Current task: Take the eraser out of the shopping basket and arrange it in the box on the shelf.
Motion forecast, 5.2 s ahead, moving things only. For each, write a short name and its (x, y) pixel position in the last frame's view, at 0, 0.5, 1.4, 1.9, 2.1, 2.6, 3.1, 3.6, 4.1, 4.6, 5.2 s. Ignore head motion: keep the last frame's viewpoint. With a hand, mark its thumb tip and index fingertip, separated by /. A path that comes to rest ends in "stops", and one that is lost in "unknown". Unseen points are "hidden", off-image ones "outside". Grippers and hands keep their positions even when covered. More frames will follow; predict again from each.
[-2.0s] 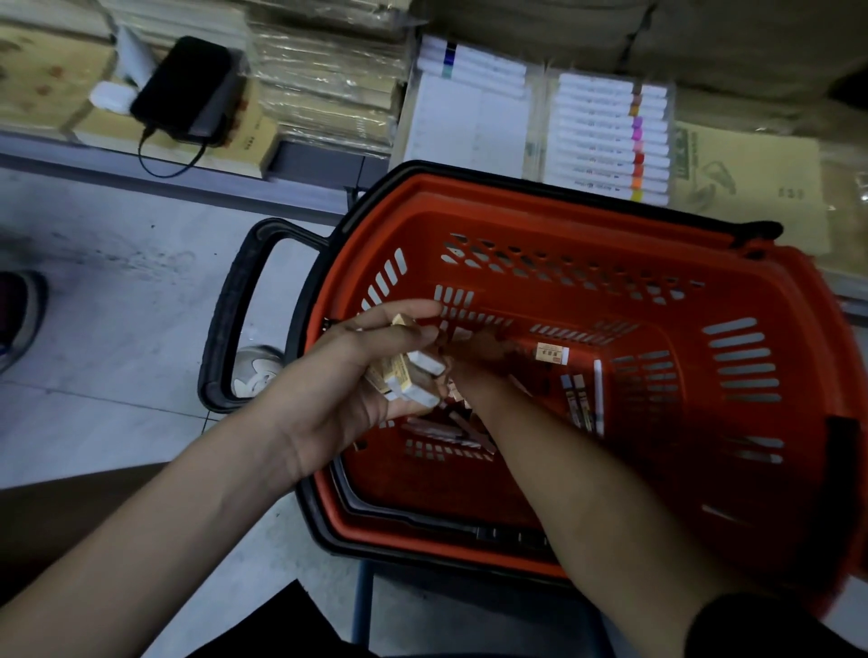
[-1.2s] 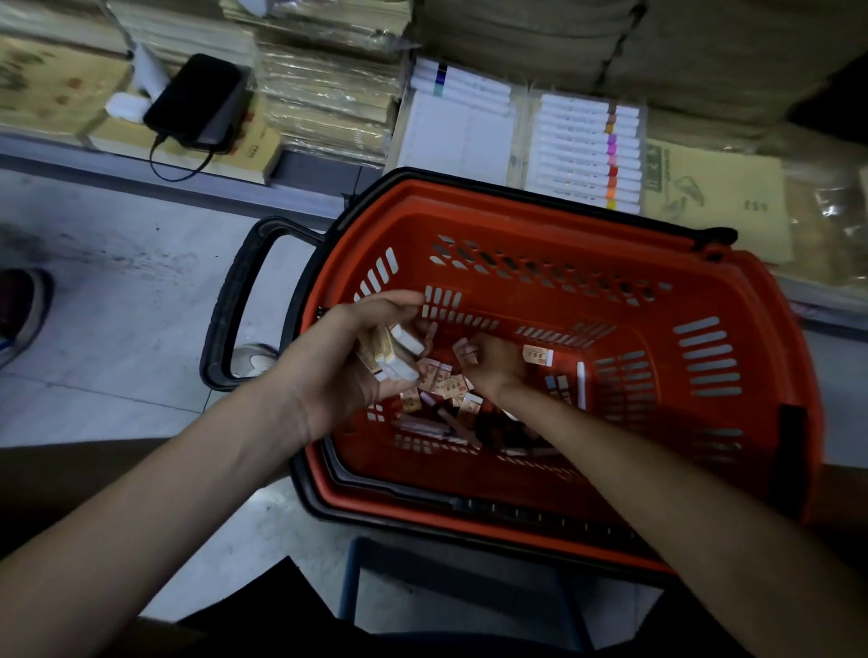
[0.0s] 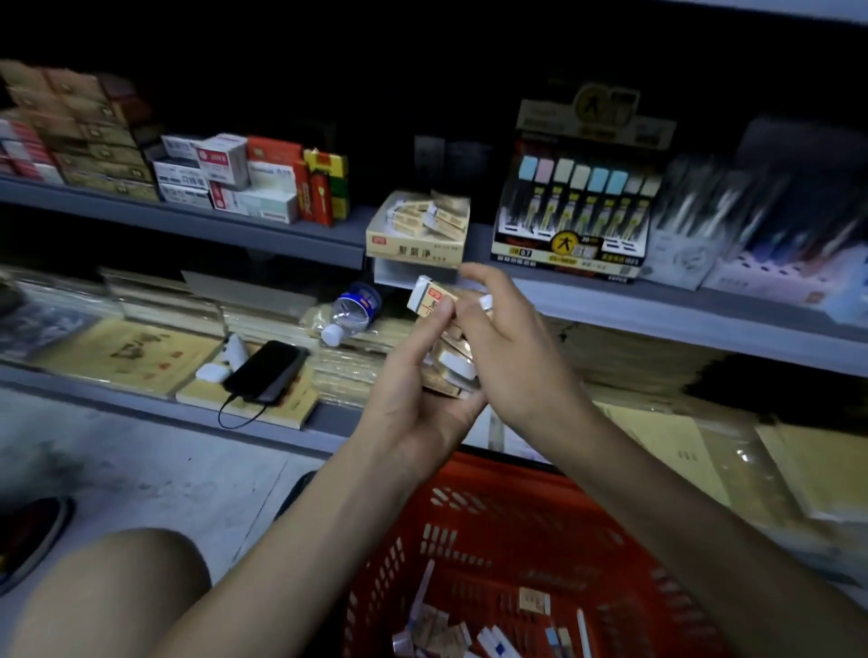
bunch of tan-sleeved erasers: (454, 355) (371, 284) (340, 278) (388, 291) (379, 278) (349, 280) (361, 292) (339, 277) (358, 283) (336, 286) (362, 284)
tan-sleeved white eraser: (484, 303) (488, 183) (384, 204) hidden hidden hidden hidden hidden hidden hidden hidden
tan-sleeved white eraser: (433, 298) (353, 238) (330, 229) (380, 246) (381, 206) (395, 218) hidden hidden hidden hidden hidden
tan-sleeved white eraser: hidden hidden hidden hidden hidden hidden (371, 247) (389, 211) hidden hidden hidden
tan-sleeved white eraser: hidden hidden hidden hidden hidden hidden hidden hidden (364, 248) (397, 185) hidden
left hand: (463, 303)/(485, 303) (378, 233)/(390, 238) (344, 237)/(355, 232) (402, 268)/(407, 247) (392, 271)/(390, 232) (362, 266)/(356, 228) (376, 259)/(377, 247) (349, 251)/(357, 252) (368, 252)/(377, 241) (355, 259)/(360, 251) (355, 236)/(382, 238)
right hand: (463, 290)/(449, 262) (466, 180)/(469, 193) (366, 162)/(376, 186) (384, 235)/(389, 221) (385, 204)/(384, 188) (390, 218)/(387, 218) (384, 260)/(383, 247) (387, 210)/(394, 206) (357, 234)/(366, 252) (398, 185)/(393, 174) (371, 243)/(370, 239)

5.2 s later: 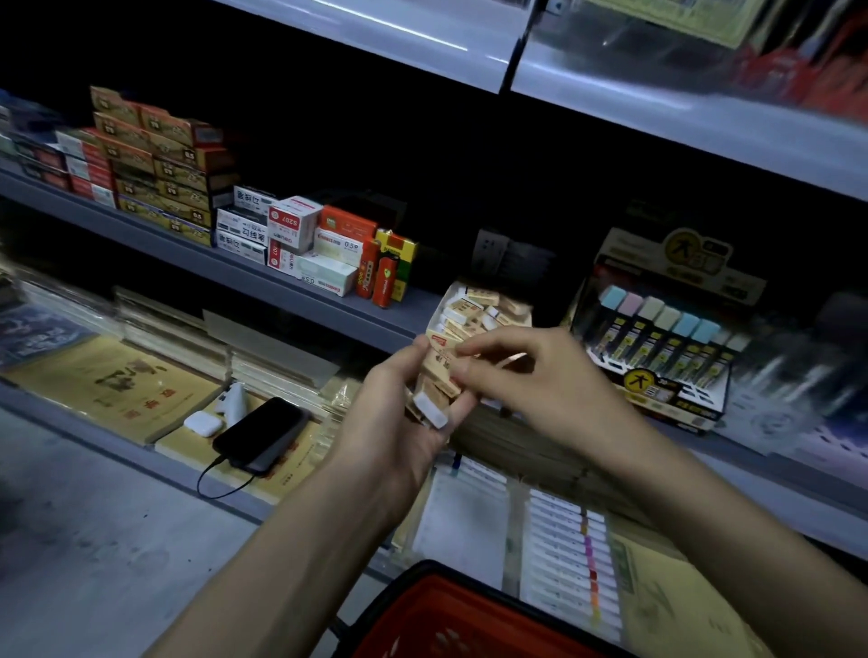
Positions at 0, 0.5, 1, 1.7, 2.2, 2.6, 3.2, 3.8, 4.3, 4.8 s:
bunch of tan-sleeved erasers: (429, 399) (447, 428) (426, 395) (413, 400) (403, 394) hidden hidden hidden hidden hidden
tan-sleeved white eraser: (441, 366) (475, 374) (502, 318) hidden hidden hidden hidden hidden hidden hidden
tan-sleeved white eraser: hidden hidden hidden (475, 346) (499, 331) hidden hidden hidden hidden hidden
tan-sleeved white eraser: hidden hidden hidden hidden hidden (438, 379) (500, 323) hidden hidden hidden
left hand: (436, 346)/(458, 349) (458, 366)/(479, 369) (432, 380)/(445, 355) (429, 344)/(443, 341) (405, 335)/(430, 337) (413, 307)/(463, 327) (428, 333)/(437, 328) (505, 499)/(491, 415) outside/(436, 596) outside
right hand: (455, 361)/(451, 352) (478, 385)/(483, 367) (517, 319)/(509, 316) (481, 352)/(487, 337) (508, 334)/(505, 328) (448, 348)/(444, 372) (507, 317)/(499, 313) (530, 490)/(548, 398) outside outside

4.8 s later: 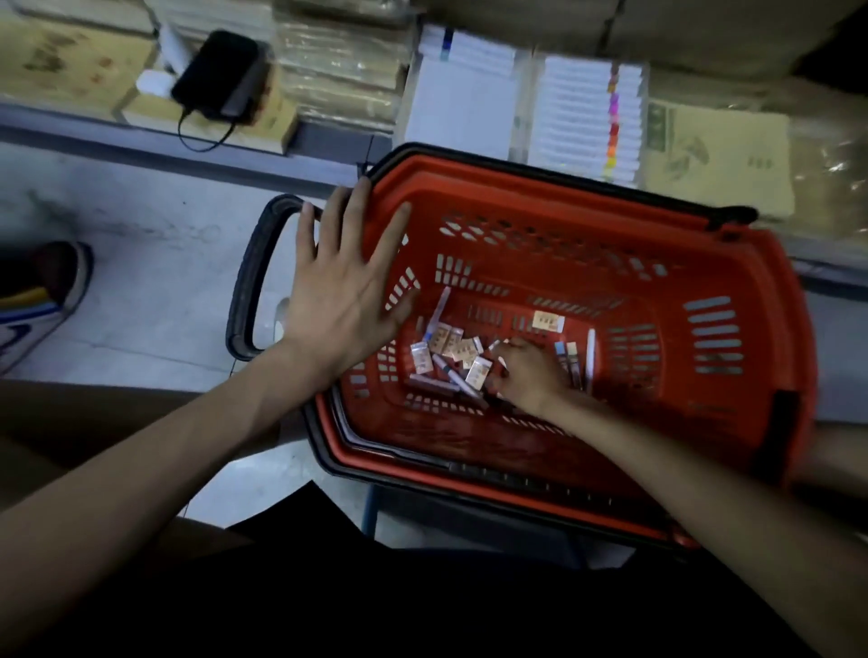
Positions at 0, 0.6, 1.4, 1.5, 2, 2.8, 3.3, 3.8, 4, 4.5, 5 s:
bunch of tan-sleeved erasers: (454, 353) (453, 351) (473, 365) (474, 365) (470, 354) (453, 344) (445, 349) (429, 353) (429, 356) (421, 366) (417, 360)
left hand: (416, 284)/(399, 201) (421, 287)/(393, 215) (427, 291)/(398, 231) (427, 291)/(399, 230) (425, 287)/(399, 232) (425, 287)/(397, 244) (425, 286)/(398, 243) stops
right hand: (494, 374)/(491, 356) (483, 347)/(475, 326) (473, 377)/(492, 368) (473, 380)/(490, 371) (471, 366)/(480, 353) (448, 361)/(465, 323) (443, 366)/(453, 328) (426, 371)/(430, 326) (428, 375)/(429, 326) (416, 376)/(424, 357) (419, 371)/(410, 342)

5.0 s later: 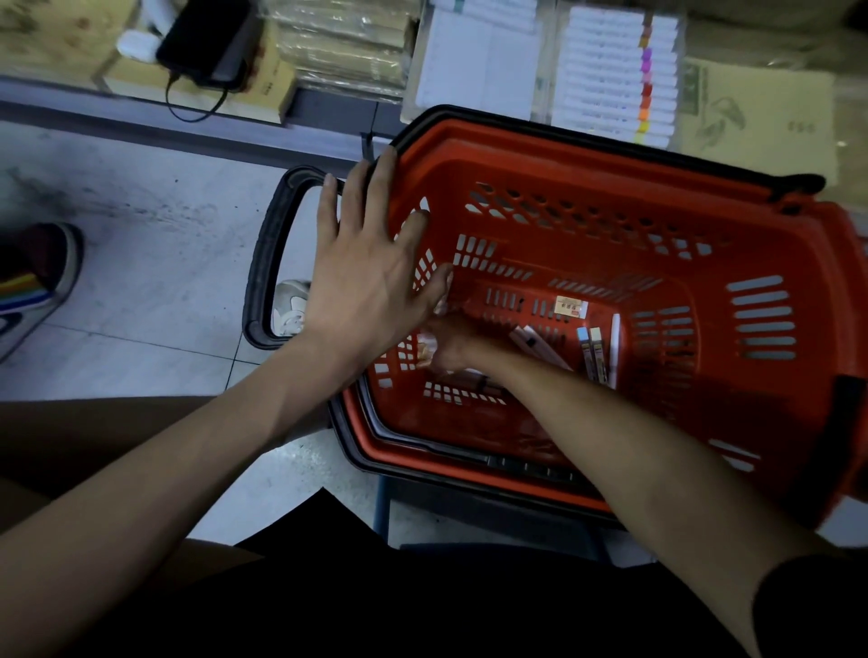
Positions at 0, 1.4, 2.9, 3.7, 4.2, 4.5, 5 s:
bunch of tan-sleeved erasers: (427, 347) (531, 207) (448, 141) outside outside outside outside
tan-sleeved white eraser: (570, 307) (570, 307) (567, 151) hidden outside hidden hidden
left hand: (444, 263)/(416, 217) (537, 142)/(570, 166) (486, 59)/(494, 70) outside outside unknown
right hand: (430, 359)/(420, 329) (503, 276)/(515, 160) (552, 161)/(569, 141) unknown

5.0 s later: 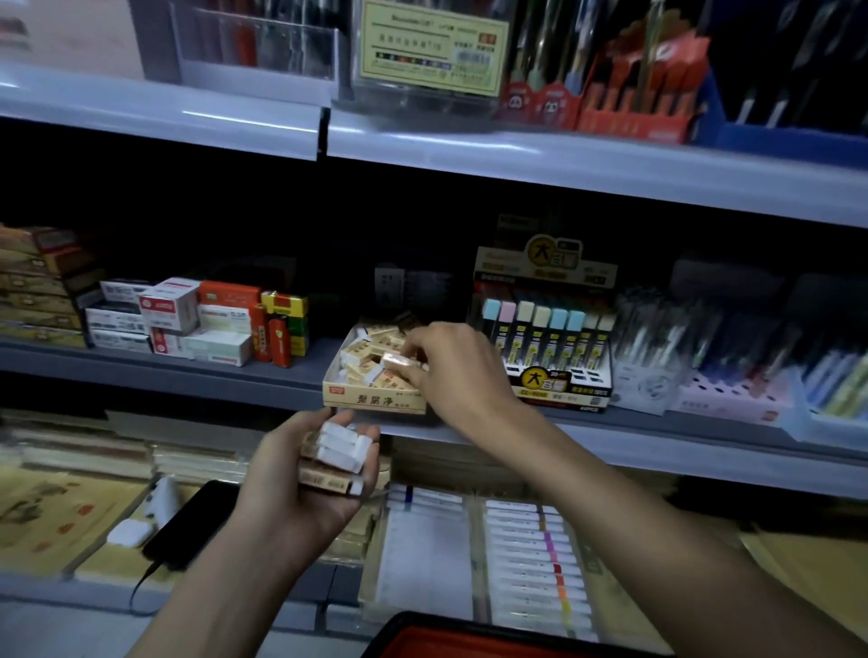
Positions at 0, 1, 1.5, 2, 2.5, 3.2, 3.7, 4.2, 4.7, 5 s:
bunch of tan-sleeved erasers: (335, 459) (330, 461) (305, 447) (329, 475) (303, 463) (316, 471) (322, 430) (314, 432) hidden hidden
tan-sleeved white eraser: hidden (364, 383) (345, 360) hidden hidden hidden hidden hidden hidden hidden
tan-sleeved white eraser: hidden hidden (303, 418) (362, 388) (360, 365) hidden hidden hidden hidden hidden
tan-sleeved white eraser: hidden hidden hidden (342, 454) (315, 423) (393, 360) hidden hidden hidden hidden
tan-sleeved white eraser: hidden hidden hidden hidden hidden hidden (316, 422) (316, 422) (410, 338) (395, 359)
left hand: (345, 407)/(369, 407) (338, 394)/(359, 401) (304, 411)/(326, 411) (343, 425)/(360, 420) (312, 413)/(320, 406) (326, 412)/(340, 403) (298, 374)/(316, 350) (285, 373)/(327, 355) (274, 377)/(295, 364) (264, 375)/(301, 361)
right hand: (398, 365)/(403, 351) (361, 379)/(368, 352) (342, 359)/(352, 372) (368, 385)/(365, 391) (355, 366)/(352, 365) (399, 365)/(395, 350) (331, 416)/(329, 427) (336, 431)/(331, 414) (419, 337)/(414, 324) (402, 354)/(396, 348)

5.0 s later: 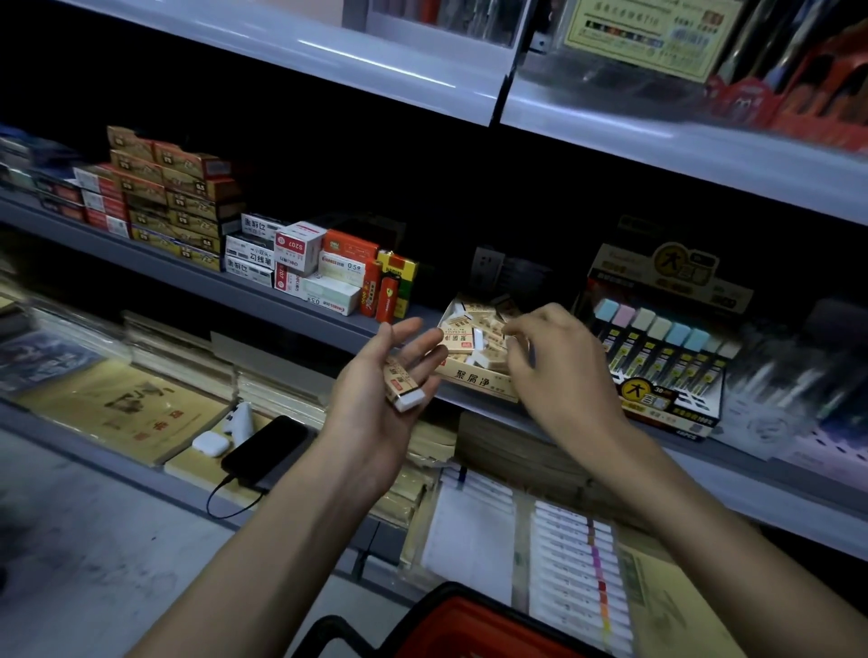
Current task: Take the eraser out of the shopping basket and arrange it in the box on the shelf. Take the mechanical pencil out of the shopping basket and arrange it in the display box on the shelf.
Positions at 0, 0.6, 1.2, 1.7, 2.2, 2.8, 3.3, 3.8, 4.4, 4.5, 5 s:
tan-sleeved white eraser: (400, 384) (459, 307) (467, 320) hidden hidden hidden hidden hidden hidden hidden hidden
left hand: (390, 327)/(422, 321) (391, 332)/(425, 344) (442, 378)/(451, 363) (519, 576)/(511, 495) outside/(471, 653) outside outside outside outside outside outside
right hand: (515, 335)/(506, 329) (481, 301)/(479, 292) (465, 327)/(460, 309) (591, 604)/(588, 498) outside outside outside outside outside outside outside

